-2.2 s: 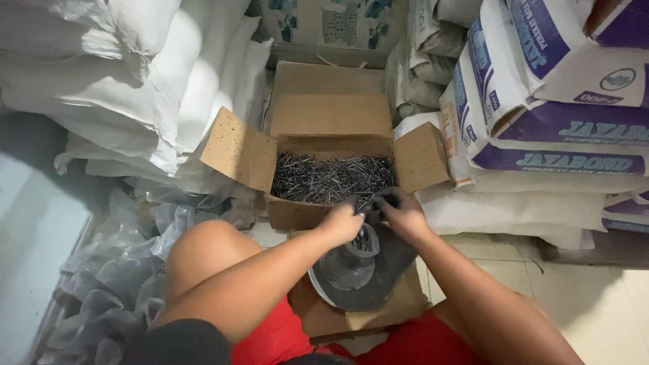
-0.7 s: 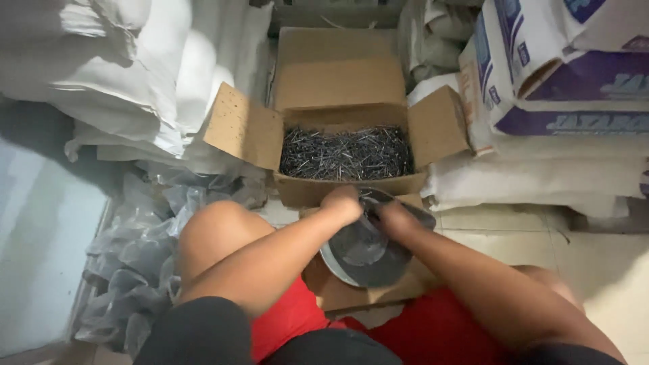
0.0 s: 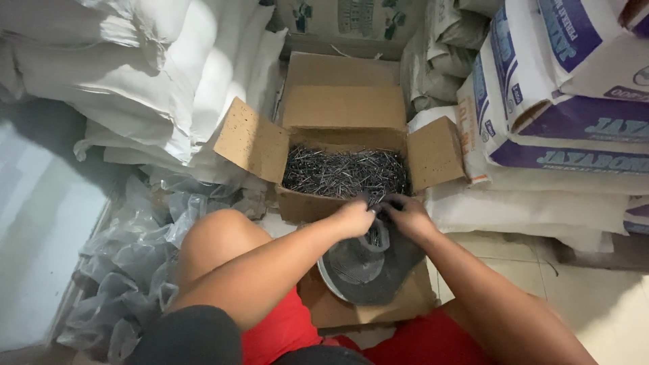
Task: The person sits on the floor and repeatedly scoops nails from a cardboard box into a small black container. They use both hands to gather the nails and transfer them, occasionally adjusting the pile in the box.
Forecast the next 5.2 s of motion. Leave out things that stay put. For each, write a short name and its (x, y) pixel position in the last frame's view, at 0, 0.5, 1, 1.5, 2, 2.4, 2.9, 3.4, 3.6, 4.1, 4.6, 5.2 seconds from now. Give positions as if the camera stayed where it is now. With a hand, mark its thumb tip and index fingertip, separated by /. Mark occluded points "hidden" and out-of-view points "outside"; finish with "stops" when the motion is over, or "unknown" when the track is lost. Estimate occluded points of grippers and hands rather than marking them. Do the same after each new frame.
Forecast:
handful of nails: (377, 206) (378, 204) (371, 201) (376, 202) (374, 206) (369, 216) (370, 224) (375, 219) (378, 210) (381, 221) (391, 227) (339, 201)
left hand: (377, 211)/(368, 218) (368, 213)/(361, 211) (371, 209)/(359, 204) (372, 210)/(366, 201) (358, 210)/(353, 194) (354, 226)/(351, 221) (359, 224)/(352, 220) (367, 214)/(361, 220) (366, 214)/(359, 218) (382, 231)/(374, 226) (383, 238)/(381, 222) (338, 197)/(335, 200)
right hand: (382, 206)/(382, 200) (391, 194)/(393, 190) (379, 206)/(382, 199) (388, 197)/(392, 193) (395, 193)/(399, 190) (386, 218)/(392, 206) (369, 240)/(375, 226) (381, 235)/(387, 230) (382, 211)/(385, 202) (390, 225)/(392, 217) (406, 225)/(407, 216) (393, 224)/(388, 214)

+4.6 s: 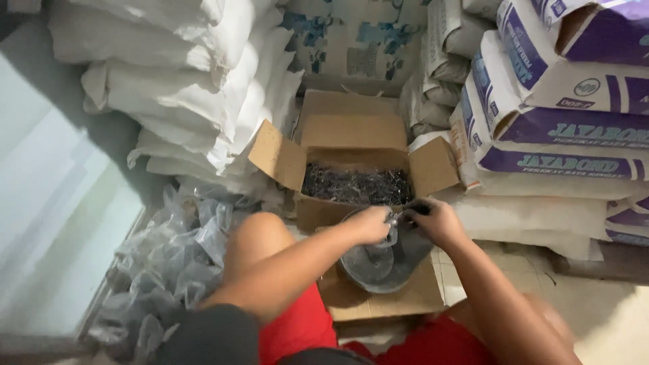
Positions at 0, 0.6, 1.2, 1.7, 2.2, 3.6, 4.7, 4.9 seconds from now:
handful of nails: (396, 218) (348, 203) (371, 205) (376, 209) (378, 210) (369, 194) (379, 203) (377, 202)
left hand: (389, 224)/(387, 214) (348, 198)/(345, 202) (361, 208)/(360, 215) (373, 211)/(372, 214) (369, 213)/(368, 220) (368, 183)/(356, 198) (374, 212)/(365, 211) (368, 213)/(359, 212)
right hand: (408, 216)/(408, 209) (396, 223)/(391, 216) (377, 225)/(379, 226) (385, 205)/(384, 203) (387, 198)/(386, 198) (378, 224)/(382, 220) (382, 200)/(394, 192) (384, 198)/(389, 194)

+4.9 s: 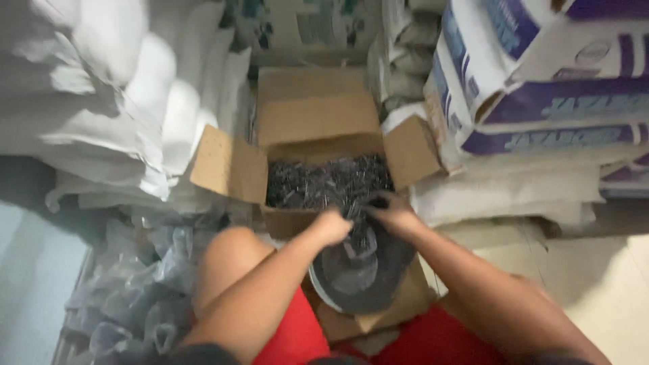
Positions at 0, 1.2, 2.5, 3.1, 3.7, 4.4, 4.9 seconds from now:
small clear plastic bag of nails: (360, 243) (360, 243) (360, 243) (360, 243) (355, 243) (361, 241) (378, 239)
left hand: (349, 226)/(339, 224) (341, 212)/(331, 208) (349, 222)/(343, 216) (342, 235)/(337, 233) (342, 232)/(337, 232) (342, 235)/(339, 236) (360, 212)/(366, 226)
right hand: (363, 210)/(369, 201) (373, 217)/(371, 210) (361, 205)/(367, 198) (363, 228)/(366, 220) (367, 251)/(369, 244) (374, 229)/(377, 225) (384, 235)/(387, 238)

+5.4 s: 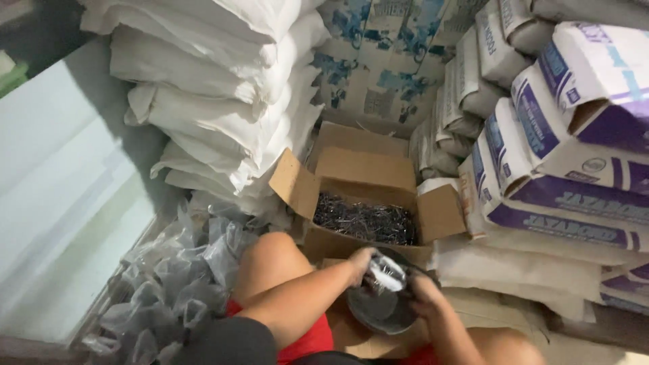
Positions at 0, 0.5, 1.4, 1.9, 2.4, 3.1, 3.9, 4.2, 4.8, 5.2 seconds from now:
small clear plastic bag of nails: (385, 274) (371, 283) (360, 287) (363, 283) (359, 286) (374, 276) (382, 268) (378, 268) (373, 270) (384, 263)
left hand: (378, 253)/(382, 263) (366, 263)/(372, 273) (352, 255)/(345, 259) (316, 266)/(311, 268) (358, 261)/(353, 262) (363, 258)/(357, 266) (370, 255)/(364, 255) (366, 265)/(354, 261) (371, 259)/(366, 254) (382, 246)/(377, 250)
right hand: (404, 276)/(393, 270) (381, 287)/(372, 286) (358, 298)/(367, 292) unknown

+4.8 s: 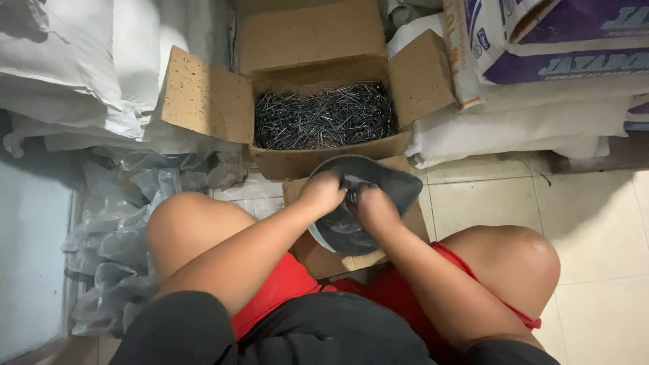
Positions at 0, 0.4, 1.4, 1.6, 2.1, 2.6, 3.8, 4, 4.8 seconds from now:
right hand: (364, 204)/(366, 199) (366, 172)/(367, 167) (366, 187)/(372, 173) (362, 197)/(366, 182) (360, 193)/(359, 188) (360, 207)/(359, 204) (370, 197)/(380, 185) (370, 201)/(376, 193) (362, 204)/(357, 201)

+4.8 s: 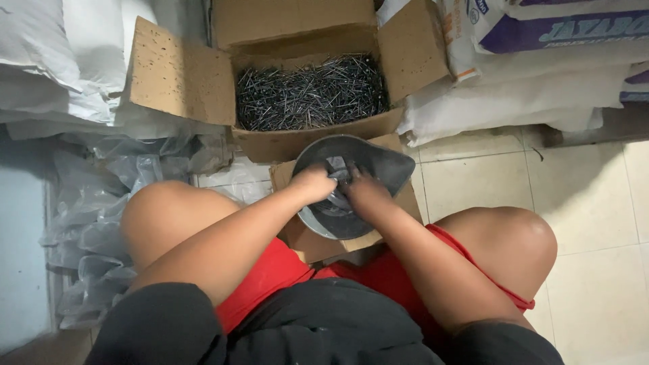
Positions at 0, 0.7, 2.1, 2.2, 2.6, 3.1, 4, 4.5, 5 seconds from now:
left hand: (335, 182)/(326, 179) (330, 185)/(328, 187) (332, 191)/(322, 189) (333, 189)/(323, 185) (341, 190)/(330, 183) (335, 191)/(326, 185) (289, 147)/(294, 155) (310, 163)/(306, 167) (300, 144)/(300, 158)
right hand: (351, 193)/(346, 190) (357, 185)/(362, 177) (361, 189)/(363, 183) (365, 189)/(368, 185) (364, 184)/(367, 176) (364, 187)/(367, 177) (274, 129)/(270, 125) (282, 134)/(275, 132) (300, 116)/(295, 117)

